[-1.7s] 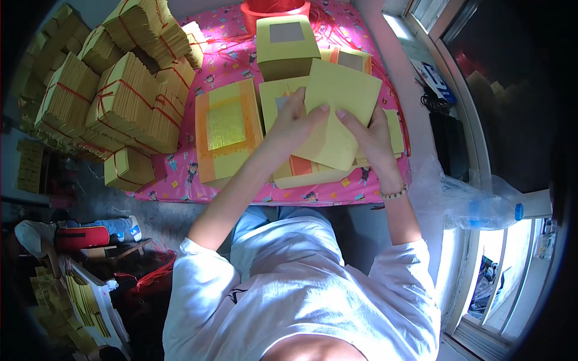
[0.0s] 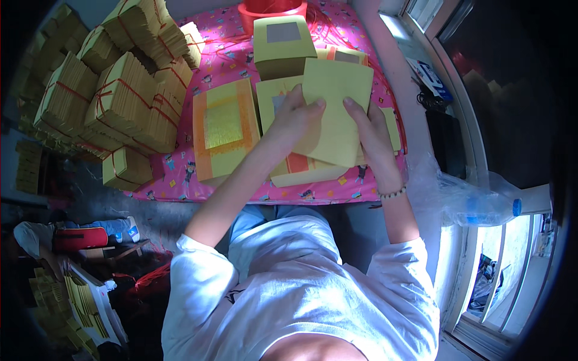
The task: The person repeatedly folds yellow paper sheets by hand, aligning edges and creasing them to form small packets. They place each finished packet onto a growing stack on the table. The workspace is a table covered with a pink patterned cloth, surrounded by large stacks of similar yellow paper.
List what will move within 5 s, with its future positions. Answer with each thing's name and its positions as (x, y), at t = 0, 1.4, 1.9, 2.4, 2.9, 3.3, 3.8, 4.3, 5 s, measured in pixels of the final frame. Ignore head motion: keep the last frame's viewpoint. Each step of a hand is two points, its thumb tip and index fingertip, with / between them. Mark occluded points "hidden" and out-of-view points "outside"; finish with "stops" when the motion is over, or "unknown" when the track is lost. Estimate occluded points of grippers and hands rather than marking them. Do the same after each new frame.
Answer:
yellow folded paper packet: (332, 110) (334, 144) (338, 137) (323, 127) (363, 136) (380, 122) (370, 136) (371, 136) (374, 124)
left hand: (324, 100)/(323, 87) (318, 133)/(318, 107) (321, 127)/(319, 99) (304, 115)/(300, 94) (341, 121)/(342, 104) (361, 113)/(358, 99) (347, 125)/(348, 115) (361, 116)/(364, 104) (299, 171)/(297, 148)
right hand: (345, 100)/(340, 94) (353, 144)/(345, 140) (343, 158)/(335, 150) (333, 168)/(330, 169) (380, 135)/(376, 135) (395, 131)/(401, 130) (382, 144)/(392, 142) (384, 148)/(390, 137) (342, 169)/(345, 149)

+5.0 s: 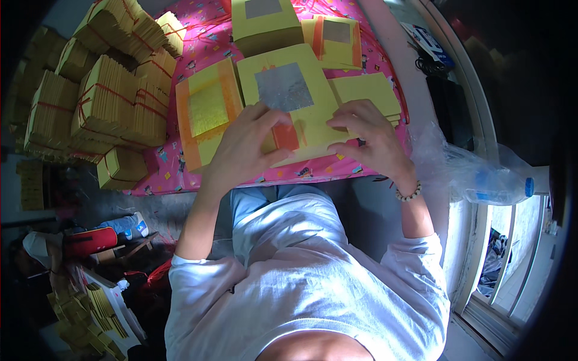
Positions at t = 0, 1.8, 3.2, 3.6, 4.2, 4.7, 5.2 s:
yellow paper sheets with silver foil: (286, 96) (285, 97) (306, 74) (287, 78) (299, 82) (303, 83) (306, 79)
left hand: (289, 150)/(285, 126) (279, 147)/(273, 145) (272, 121)/(272, 107) (275, 113)/(284, 105) (286, 91)/(279, 57) (289, 75)/(292, 63) (294, 78)/(290, 57)
right hand: (337, 144)/(339, 123) (323, 140)/(327, 131) (303, 122)/(323, 45) (298, 121)/(307, 58) (307, 92)/(308, 62) (315, 76)/(308, 66) (311, 86)/(315, 57)

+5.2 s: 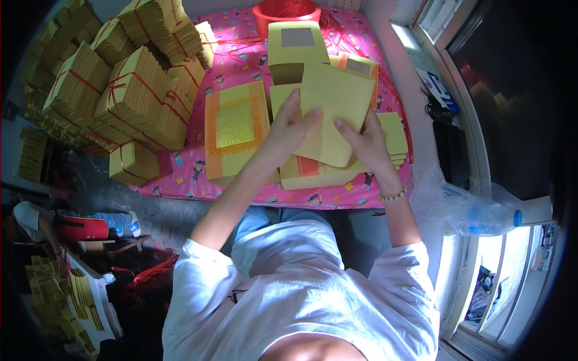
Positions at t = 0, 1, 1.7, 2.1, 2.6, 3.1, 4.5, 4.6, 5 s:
yellow paper sheets with silver foil: (332, 113) (333, 120) (334, 123) (335, 120) (333, 130) (331, 135) (340, 128) (354, 139) (383, 129)
left hand: (325, 111)/(322, 92) (326, 110)/(327, 96) (329, 105)/(331, 104) (329, 105)/(330, 97) (323, 121)/(323, 98) (322, 123)/(323, 101) (333, 114)/(330, 95) (346, 123)/(347, 104) (387, 117)/(377, 107)
right hand: (337, 121)/(343, 95) (340, 117)/(343, 101) (342, 111)/(340, 100) (343, 108)/(340, 99) (356, 114)/(351, 106) (357, 131)/(352, 133) (350, 172)/(346, 174) (376, 151)/(372, 155) (410, 134)/(406, 131)

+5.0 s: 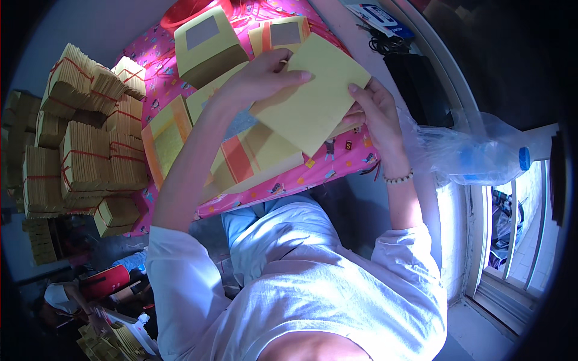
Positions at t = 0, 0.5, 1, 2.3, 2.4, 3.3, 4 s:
yellow paper sheets with silver foil: (312, 93) (323, 100) (324, 108) (293, 103) stops
yellow paper sheets with silver foil: (242, 128) (242, 128) (242, 128) (242, 128) (242, 128) (232, 124) (227, 117)
left hand: (312, 78)/(302, 69) (322, 87)/(313, 80) (319, 96)/(316, 84) (242, 184)/(232, 165) (242, 183)/(232, 168) (240, 174)/(234, 175) (251, 164)/(241, 150)
right hand: (351, 85)/(348, 81) (346, 103)/(358, 97) (347, 109)/(363, 95) (282, 166)/(275, 153) (281, 165)/(275, 153) (277, 159)/(273, 153) (270, 152)/(269, 140)

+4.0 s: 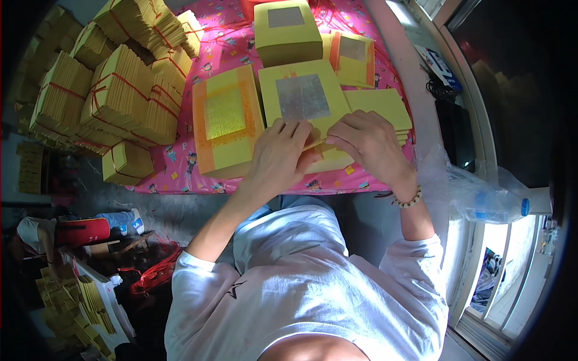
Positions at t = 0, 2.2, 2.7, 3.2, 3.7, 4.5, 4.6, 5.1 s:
yellow paper sheets with silver foil: (303, 101) (327, 99) (327, 101) (332, 93) (329, 100) (326, 97) (333, 98) (333, 100)
left hand: (312, 151)/(309, 136) (315, 89)/(318, 84) (320, 90)/(323, 82) (316, 88)/(317, 71) (312, 107)/(302, 75) (310, 102)/(305, 78) (314, 101)/(312, 79) (323, 92)/(325, 80)
right hand: (337, 145)/(339, 135) (334, 95)/(328, 90) (335, 98)/(328, 94) (333, 102)/(337, 79) (334, 112)/(342, 81) (341, 107)/(347, 83) (346, 105)/(347, 86) (350, 94)/(344, 89)

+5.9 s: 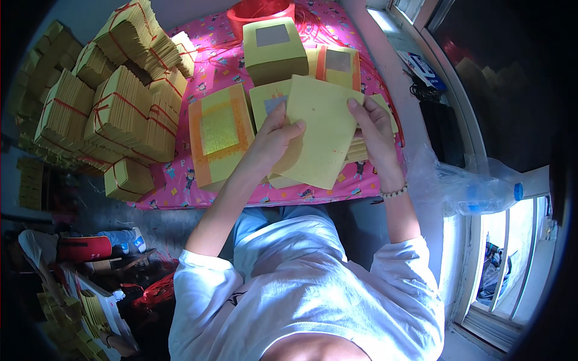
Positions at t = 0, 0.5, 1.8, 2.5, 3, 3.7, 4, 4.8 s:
yellow paper sheets with silver foil: (318, 131) (315, 132) (354, 126) (362, 127) (357, 131) (361, 115) stops
yellow paper sheets with silver foil: (269, 104) (269, 104) (269, 104) (269, 104) (269, 104) (269, 104) (269, 104) (293, 124)
left hand: (306, 123)/(308, 100) (302, 125)/(304, 100) (343, 114)/(343, 101) (351, 116)/(352, 106) (348, 120)/(349, 110) (325, 131)/(330, 118) (290, 177)/(289, 152) (287, 170)/(284, 168)
right hand: (350, 102)/(341, 104) (329, 147)/(322, 145) (387, 120)/(383, 118) (380, 130)/(388, 129) (367, 140)/(373, 132) (372, 125)/(377, 119) (346, 152)/(350, 136) (327, 163)/(324, 156)

